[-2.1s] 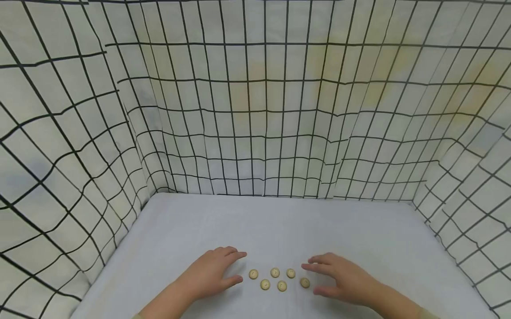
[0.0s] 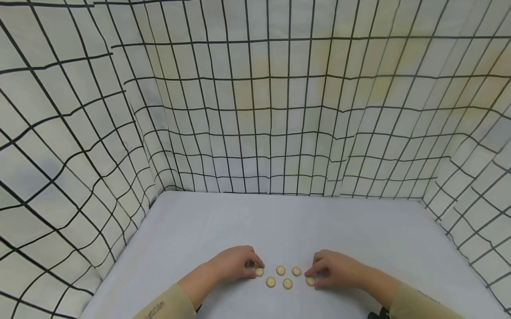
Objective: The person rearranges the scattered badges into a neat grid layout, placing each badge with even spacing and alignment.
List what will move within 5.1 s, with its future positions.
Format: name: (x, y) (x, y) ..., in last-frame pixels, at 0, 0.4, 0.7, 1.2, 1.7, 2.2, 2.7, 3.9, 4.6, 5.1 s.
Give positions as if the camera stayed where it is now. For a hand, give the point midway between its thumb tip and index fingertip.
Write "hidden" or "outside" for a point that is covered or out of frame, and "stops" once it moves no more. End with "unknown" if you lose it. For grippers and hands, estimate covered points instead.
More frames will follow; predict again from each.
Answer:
round gold badge: (311, 281) (310, 281) (311, 281) (312, 281) (312, 280) (311, 275) (309, 264) (292, 239) (280, 224) (274, 218)
right hand: (298, 281) (299, 281) (299, 281) (300, 281) (300, 280) (299, 276) (297, 265) (282, 240) (270, 225) (264, 219)

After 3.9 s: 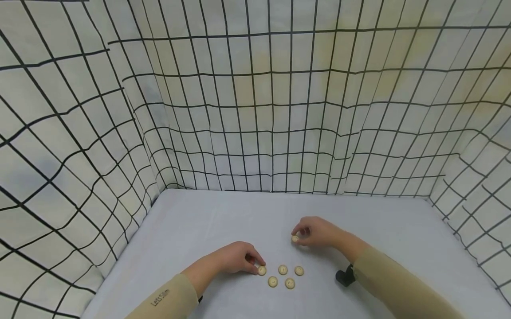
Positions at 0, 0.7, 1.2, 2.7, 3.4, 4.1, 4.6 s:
round gold badge: (295, 238) (282, 223) (276, 216) (270, 213) stops
right hand: (284, 239) (272, 223) (266, 218) (261, 214) (261, 212) (267, 212) (272, 222)

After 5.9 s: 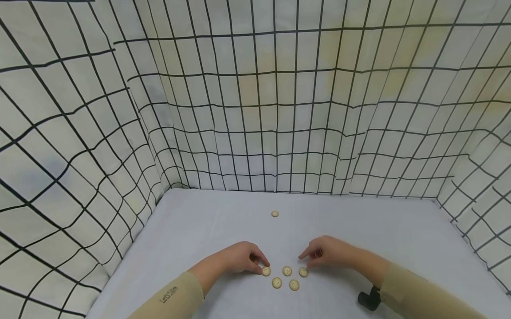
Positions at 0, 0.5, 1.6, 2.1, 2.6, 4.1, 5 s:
round gold badge: (303, 272) (303, 272) (303, 273) (304, 271) (304, 261) (298, 233) (295, 216)
right hand: (293, 262) (291, 270) (292, 273) (292, 271) (293, 262) (287, 234) (284, 217)

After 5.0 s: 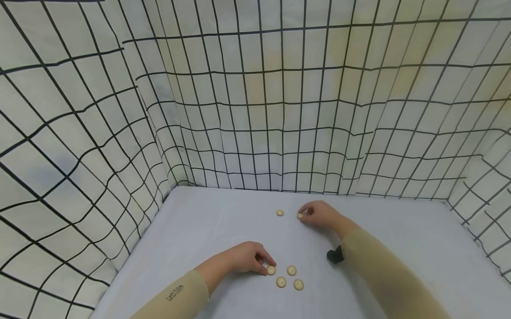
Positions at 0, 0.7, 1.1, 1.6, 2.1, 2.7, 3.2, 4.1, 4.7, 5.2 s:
right hand: (289, 216) (289, 214) (289, 213) (290, 212) (289, 212) (291, 216) (292, 226) (295, 266) (289, 278) (287, 282)

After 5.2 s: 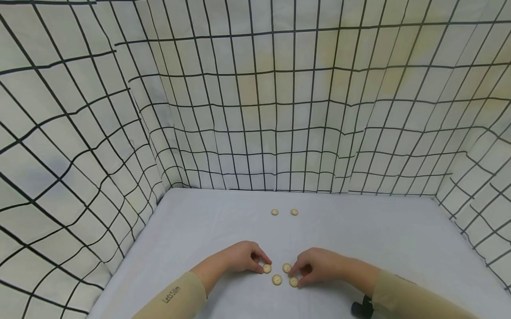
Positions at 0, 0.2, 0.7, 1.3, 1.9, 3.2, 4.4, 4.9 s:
round gold badge: (294, 282) (293, 282) (294, 283) (294, 283) (296, 279) (309, 241) (316, 216) (315, 214)
right hand: (282, 280) (282, 280) (282, 281) (283, 283) (284, 278) (299, 241) (306, 216) (304, 214)

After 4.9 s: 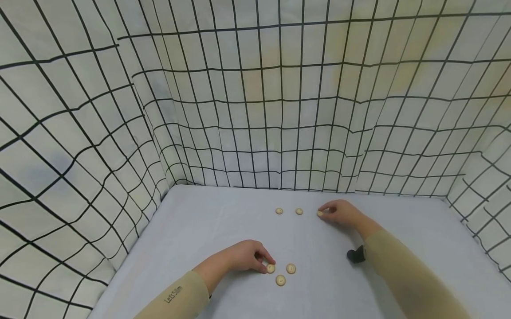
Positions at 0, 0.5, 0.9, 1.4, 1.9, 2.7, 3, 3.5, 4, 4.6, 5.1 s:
right hand: (309, 214) (309, 212) (309, 212) (310, 212) (309, 211) (311, 216) (311, 220) (305, 228) (295, 239) (284, 260) (280, 267)

